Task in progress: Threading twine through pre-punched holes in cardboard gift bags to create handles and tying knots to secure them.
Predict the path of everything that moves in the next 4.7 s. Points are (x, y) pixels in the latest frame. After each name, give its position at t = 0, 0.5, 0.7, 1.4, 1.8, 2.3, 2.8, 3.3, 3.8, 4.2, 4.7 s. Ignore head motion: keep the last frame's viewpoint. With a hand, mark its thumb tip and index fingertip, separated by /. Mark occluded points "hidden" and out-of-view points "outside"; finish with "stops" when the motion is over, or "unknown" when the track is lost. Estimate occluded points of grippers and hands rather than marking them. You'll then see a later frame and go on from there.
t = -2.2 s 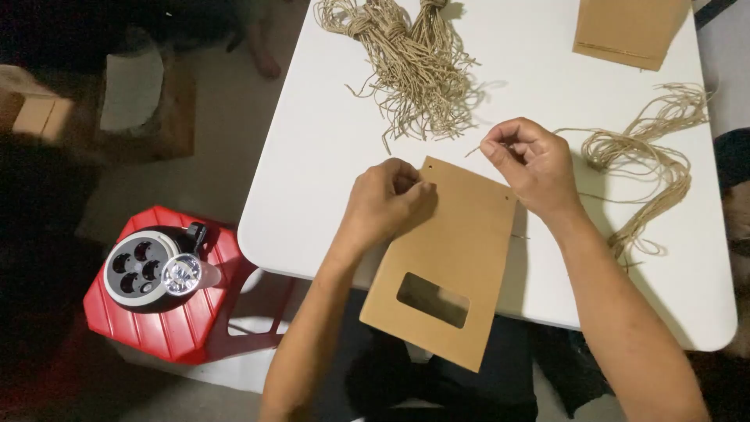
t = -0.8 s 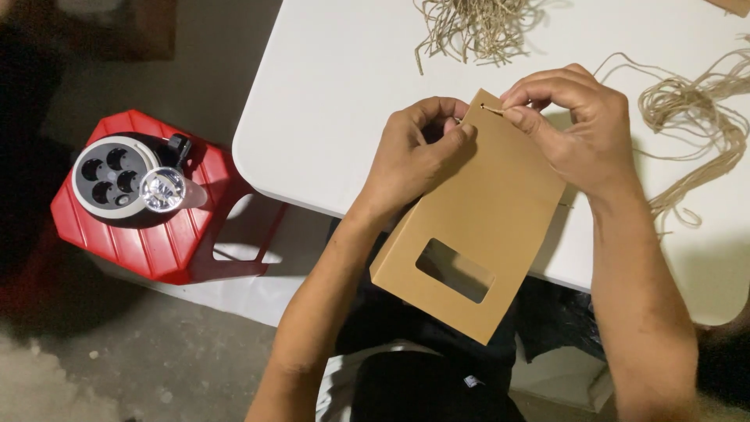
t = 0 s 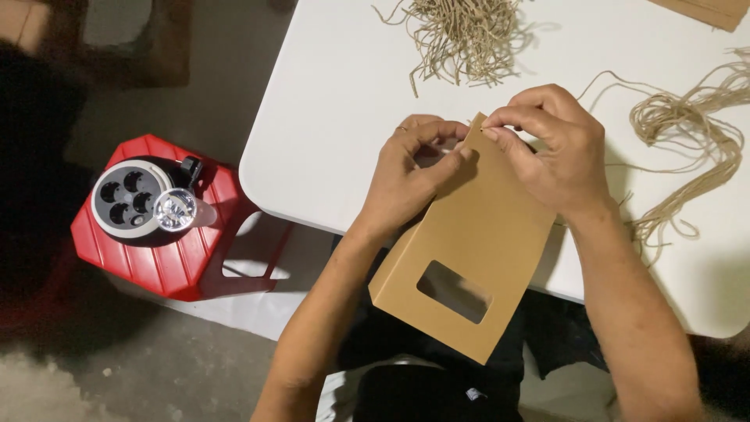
brown cardboard gift bag with window: (471, 240) (470, 276) (475, 290) (421, 258) (395, 259) (402, 237) (482, 134) (485, 149) (487, 161) (494, 167) (494, 170)
single strand of twine: (604, 74) (555, 138) (561, 132) (521, 200) (516, 227) (516, 219) outside (651, 148) (679, 151) (671, 172) (665, 181)
left hand: (467, 152)/(472, 140) (473, 189)/(479, 179) (473, 211)/(453, 194) (361, 181)/(360, 177) (337, 180)/(332, 178) (338, 153)/(331, 154) (428, 25)/(417, 35) (440, 52)/(424, 58) (455, 49)/(445, 48) (469, 6)/outside (538, 65)/(512, 80)
right hand: (486, 126)/(491, 120) (514, 175)/(497, 170) (501, 198)/(504, 202) (571, 218)/(563, 207) (604, 193)/(573, 172) (527, 182)/(508, 176) outside (582, 54)/(579, 38) (553, 64)/(554, 67) (557, 67)/(563, 79) (560, 65)/(559, 67)

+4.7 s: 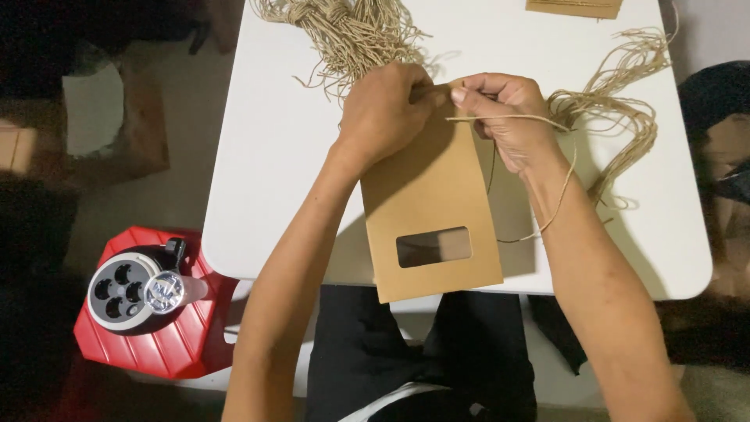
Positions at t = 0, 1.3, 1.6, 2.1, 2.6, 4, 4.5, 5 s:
brown cardboard gift bag with window: (427, 193) (423, 200) (423, 201) (422, 201) (421, 201) (425, 208) stops
single strand of twine: (572, 170) (554, 190) (554, 191) (555, 192) (555, 191) (580, 201) stops
left hand: (435, 96)/(416, 114) (419, 117)/(421, 113) (423, 117)/(424, 115) (421, 118)/(422, 117) (422, 118)/(423, 115) (430, 126)/(432, 119) (435, 122)/(437, 114) (439, 116)/(439, 108)
right hand: (453, 92)/(454, 93) (450, 94)/(448, 93) (445, 95)/(444, 97) (445, 99)/(444, 102) (445, 99)/(444, 102) (459, 123)/(449, 121) (484, 85)/(472, 97) (474, 98)/(471, 102)

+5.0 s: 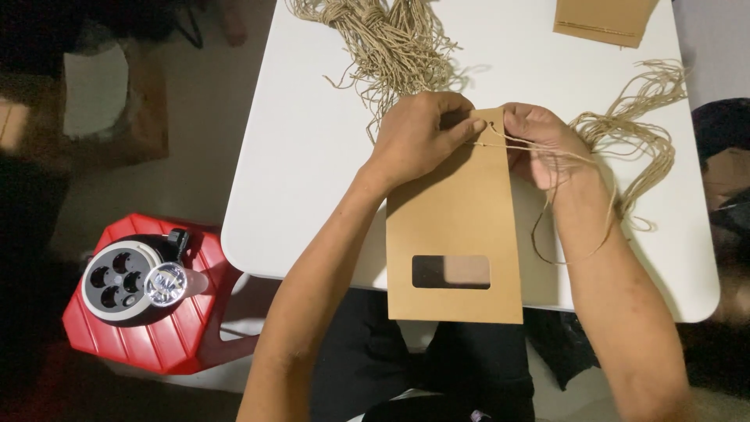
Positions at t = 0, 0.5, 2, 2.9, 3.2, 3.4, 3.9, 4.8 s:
brown cardboard gift bag with window: (451, 218) (459, 225) (494, 193) (497, 201) (501, 207) (499, 204) stops
single strand of twine: (609, 223) (624, 227) (503, 267) (515, 296) (507, 308) (499, 303) (474, 277) (462, 271)
left hand: (476, 127)/(474, 120) (495, 134)/(497, 124) (419, 275)/(388, 243) (428, 276)/(423, 279) (443, 291)/(438, 291) (442, 289)/(436, 287) (430, 285)/(426, 269) (433, 286)/(432, 271)
right hand: (505, 112)/(500, 116) (520, 87)/(512, 93) (511, 238)/(509, 236) (528, 239)/(523, 235) (512, 258)/(506, 253) (493, 273)/(487, 263) (475, 274)/(469, 273) (474, 273)/(468, 274)

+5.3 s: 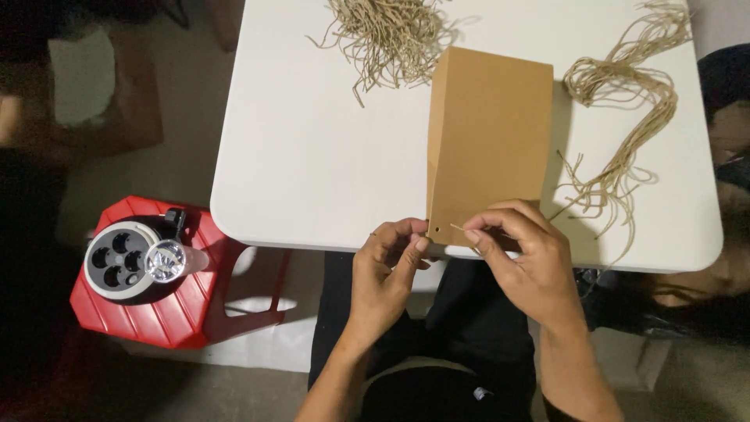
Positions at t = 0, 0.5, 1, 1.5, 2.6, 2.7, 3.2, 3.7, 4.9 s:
single strand of twine: (459, 229) (444, 227) (442, 231) (433, 230) (450, 237) (447, 237) (429, 234) (421, 236) (425, 239)
left hand: (425, 239)/(424, 226) (423, 234)/(424, 223) (425, 238)/(425, 225) (418, 236)/(425, 219) (433, 251)/(429, 237) (430, 249)/(427, 240) (425, 245)/(417, 240) (416, 240)/(412, 238) (425, 238)/(424, 227)
right hand: (468, 230)/(470, 225) (455, 226)/(458, 224) (451, 224)/(449, 225) (444, 225)/(442, 227) (447, 239)/(444, 224) (451, 252)/(431, 220) (445, 243)/(433, 220) (431, 236)/(429, 230) (429, 227)/(429, 226)

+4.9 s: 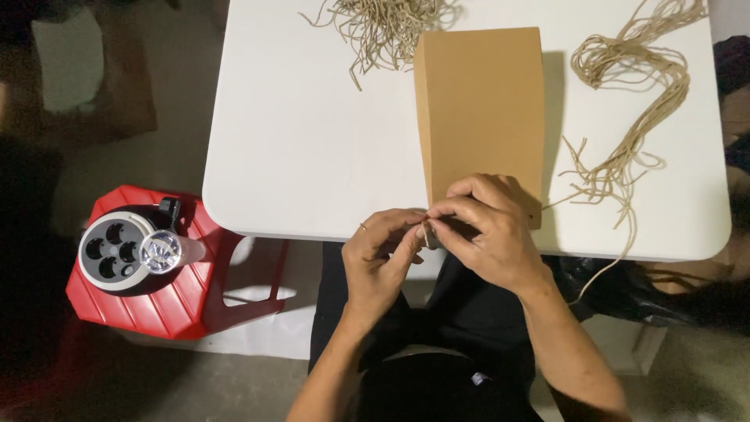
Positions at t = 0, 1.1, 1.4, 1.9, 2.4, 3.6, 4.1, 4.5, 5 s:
brown cardboard gift bag with window: (482, 127) (483, 126) (484, 124) (487, 124) (484, 126) (492, 137) stops
single strand of twine: (427, 231) (428, 225) (427, 221) (431, 218) (432, 214) (413, 207) stops
left hand: (427, 229)/(426, 218) (428, 225)/(428, 216) (421, 221)/(424, 211) (431, 225)/(430, 214) (431, 220)/(431, 215) (410, 211)/(408, 203) (413, 215)/(412, 208) (404, 211)/(405, 206) (411, 214)/(410, 204)
right hand: (431, 218)/(431, 217) (432, 211)/(431, 213) (429, 212)/(429, 212) (431, 211)/(432, 212) (434, 204)/(429, 204) (418, 210)/(424, 210) stops

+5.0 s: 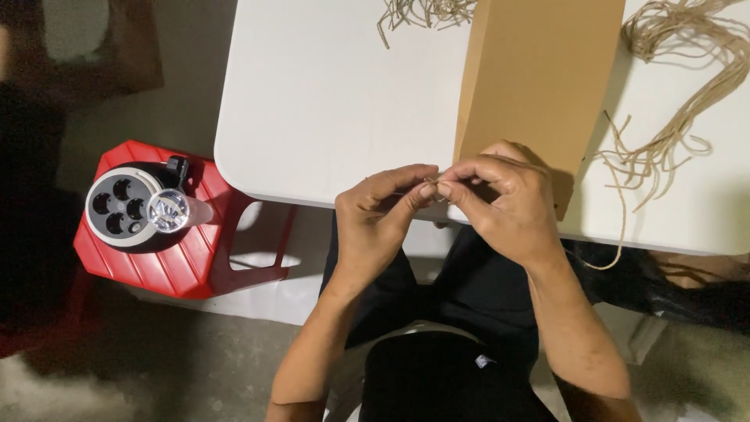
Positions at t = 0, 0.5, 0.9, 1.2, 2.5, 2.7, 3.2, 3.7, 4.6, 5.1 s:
brown cardboard gift bag with window: (538, 100) (537, 99) (537, 90) (557, 93) (518, 132) (526, 144) (496, 142) (544, 108) (531, 90) (522, 77)
single strand of twine: (432, 182) (438, 185) (412, 178) (378, 184) (401, 211) (404, 214) (371, 209) (359, 174) (372, 178) (365, 185)
left hand: (435, 184)/(435, 173) (433, 185)/(436, 181) (345, 170)/(346, 169) (256, 181)/(253, 181) (252, 148)/(238, 147) (274, 146)/(251, 141) (287, 136)/(281, 127) (232, 135)/(211, 136) (247, 177)/(243, 181) (231, 183)/(225, 187)
right hand: (443, 183)/(449, 183) (437, 187)/(443, 185) (460, 182)/(457, 171) (473, 174)/(461, 170) (573, 248)/(579, 258) (588, 252)/(579, 270) (413, 277)/(398, 201) (482, 235)/(442, 175) (526, 197)/(522, 151) (441, 226)/(422, 162)

